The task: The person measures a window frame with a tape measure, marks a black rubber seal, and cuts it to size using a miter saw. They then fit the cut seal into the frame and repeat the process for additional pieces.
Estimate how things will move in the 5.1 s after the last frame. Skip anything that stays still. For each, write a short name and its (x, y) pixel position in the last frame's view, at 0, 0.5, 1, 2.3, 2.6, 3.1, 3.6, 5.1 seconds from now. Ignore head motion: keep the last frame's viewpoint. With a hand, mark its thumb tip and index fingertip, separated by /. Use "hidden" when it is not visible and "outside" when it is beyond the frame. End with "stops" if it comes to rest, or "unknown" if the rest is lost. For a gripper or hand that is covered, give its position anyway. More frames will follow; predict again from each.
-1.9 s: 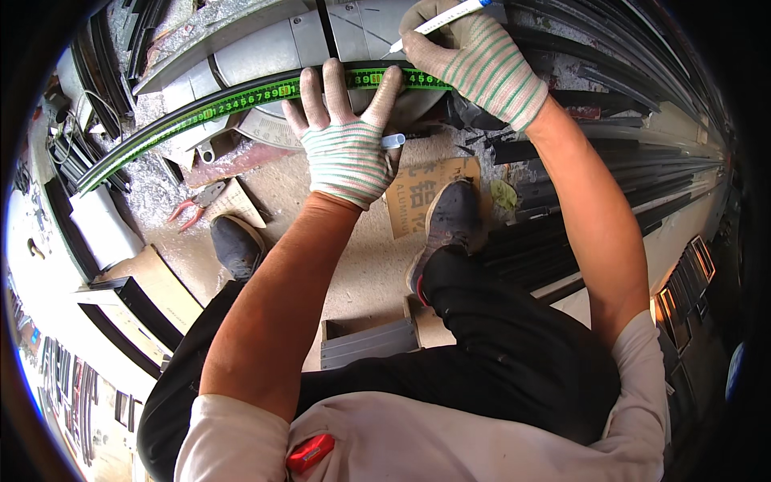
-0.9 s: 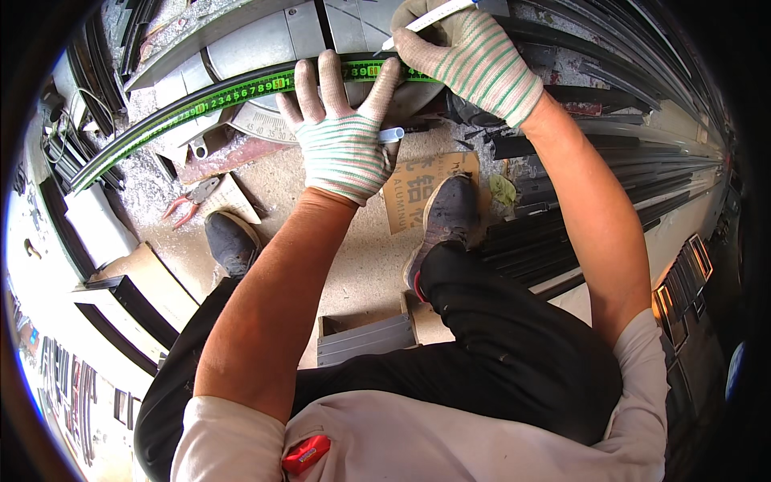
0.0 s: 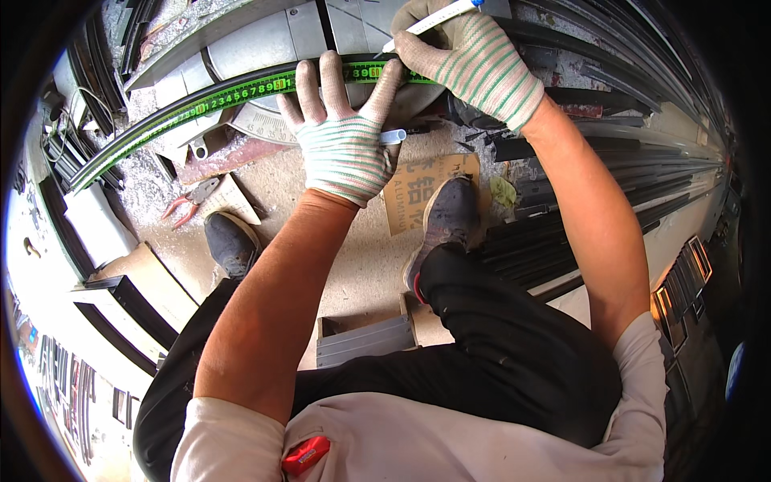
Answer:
white marker pen with blue end: (431, 22) (431, 22) (429, 22) hidden (428, 23) (427, 22) (426, 22) (438, 131)

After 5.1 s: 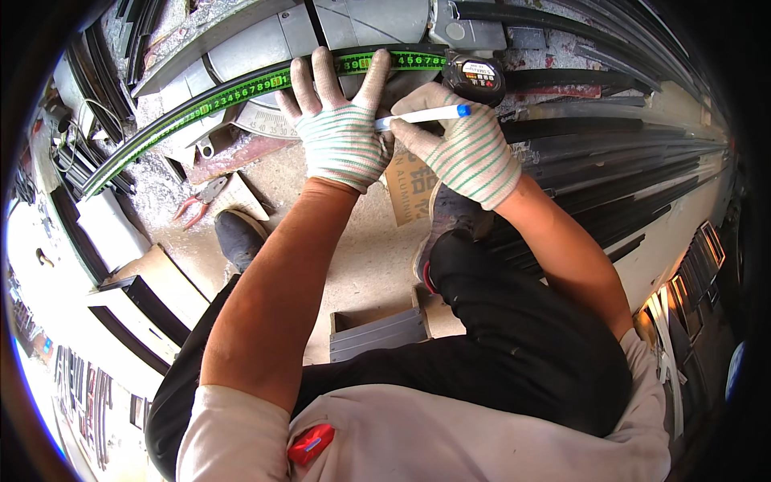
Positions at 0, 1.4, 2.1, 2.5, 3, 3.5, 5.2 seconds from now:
green tape measure with black case: (263, 86) (264, 85) (251, 90) (246, 96) (309, 178) (294, 193) (279, 186)
long black seal strip: (249, 77) (249, 77) (249, 77) (249, 77) (249, 77) (236, 96) hidden
white marker pen with blue end: (430, 114) (442, 138) hidden hidden hidden hidden hidden
small translucent pen cap: (384, 124) (407, 145) hidden hidden hidden hidden hidden
left hand: (385, 115)/(388, 55) (377, 117)/(382, 53) (378, 117)/(384, 55) (368, 122)/(372, 62) (283, 133)/(279, 95) (159, 146)/(147, 107) unknown
right hand: (393, 128)/(402, 113) (416, 152)/(415, 160) (438, 76)/(450, 42) (442, 83)/(455, 48) (428, 168)/(433, 135) (424, 175)/(427, 149) unknown

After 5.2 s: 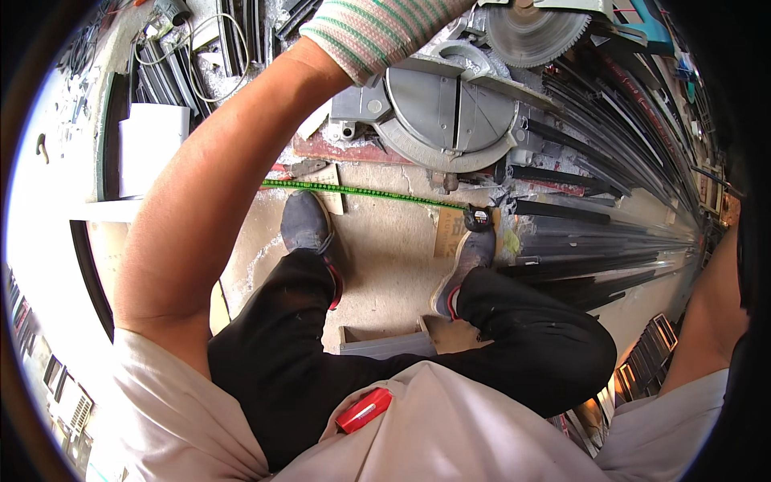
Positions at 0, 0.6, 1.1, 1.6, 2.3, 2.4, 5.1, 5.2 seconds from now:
long black seal strip: hidden hidden (500, 63) (400, 98) (372, 74) (371, 74) (364, 69) (361, 70)
miter saw head with blue handle: (560, 22) (560, 22) (560, 22) (560, 22) hidden hidden (571, 56) (569, 68)
left hand: outside outside (389, 76)/(364, 67) (313, 109)/(301, 114) (308, 81)/(294, 82) (307, 79)/(293, 80) (333, 78)/(313, 73) (333, 79)/(311, 73)

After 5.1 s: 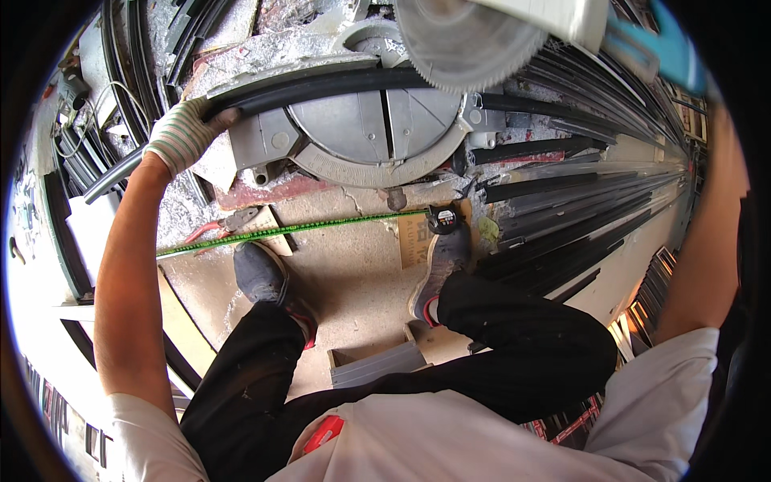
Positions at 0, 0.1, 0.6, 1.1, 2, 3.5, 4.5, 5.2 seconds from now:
miter saw head with blue handle: (530, 27) (534, 59) (512, 108) (507, 111) (504, 114) (504, 109) (540, 68) (533, 75)

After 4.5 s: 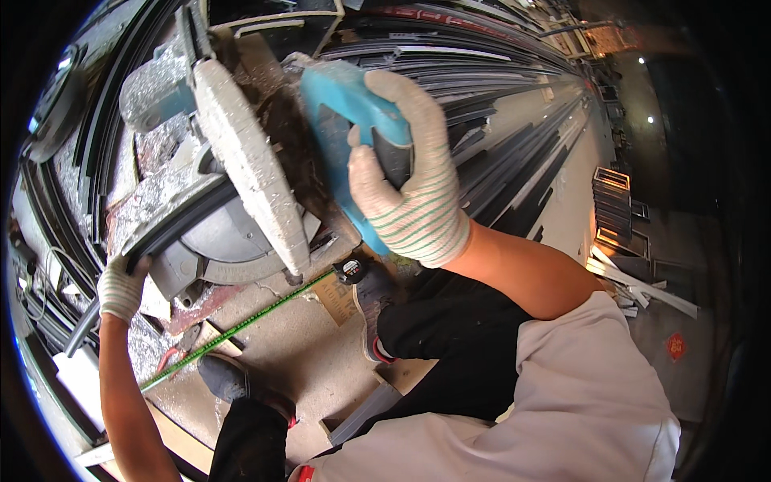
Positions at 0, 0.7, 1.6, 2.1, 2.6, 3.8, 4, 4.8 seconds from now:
miter saw head with blue handle: (279, 145) (285, 150) (287, 156) (289, 158) (286, 160) (284, 172) stops
right hand: (361, 148)/(376, 79) (356, 160)/(371, 88) (352, 167)/(376, 95) (357, 165)/(375, 96) (354, 169)/(372, 100) (358, 174)/(379, 117) (360, 175)/(378, 117) (357, 185)/(375, 128)

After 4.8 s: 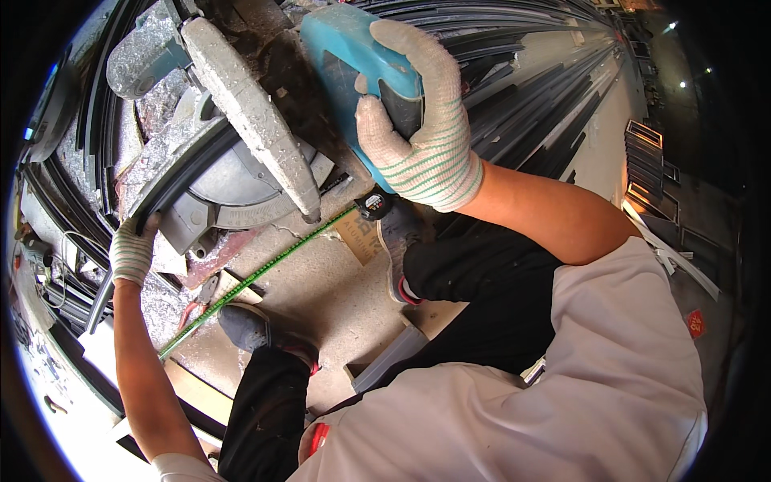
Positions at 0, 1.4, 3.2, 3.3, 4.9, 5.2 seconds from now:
long black seal strip: (161, 195) (159, 195) (161, 193) (159, 194) (180, 267) (186, 341)
miter saw head with blue handle: (277, 99) (278, 107) (279, 117) (279, 118) (174, 4) outside
left hand: (156, 215)/(146, 216) (157, 215)/(146, 216) (156, 213)/(145, 215) (156, 213)/(145, 215) (188, 270)/(173, 279) (189, 351)/(170, 361)
right hand: (366, 102)/(379, 33) (367, 116)/(386, 49) (371, 134)/(387, 73) (371, 135)/(387, 75) unknown

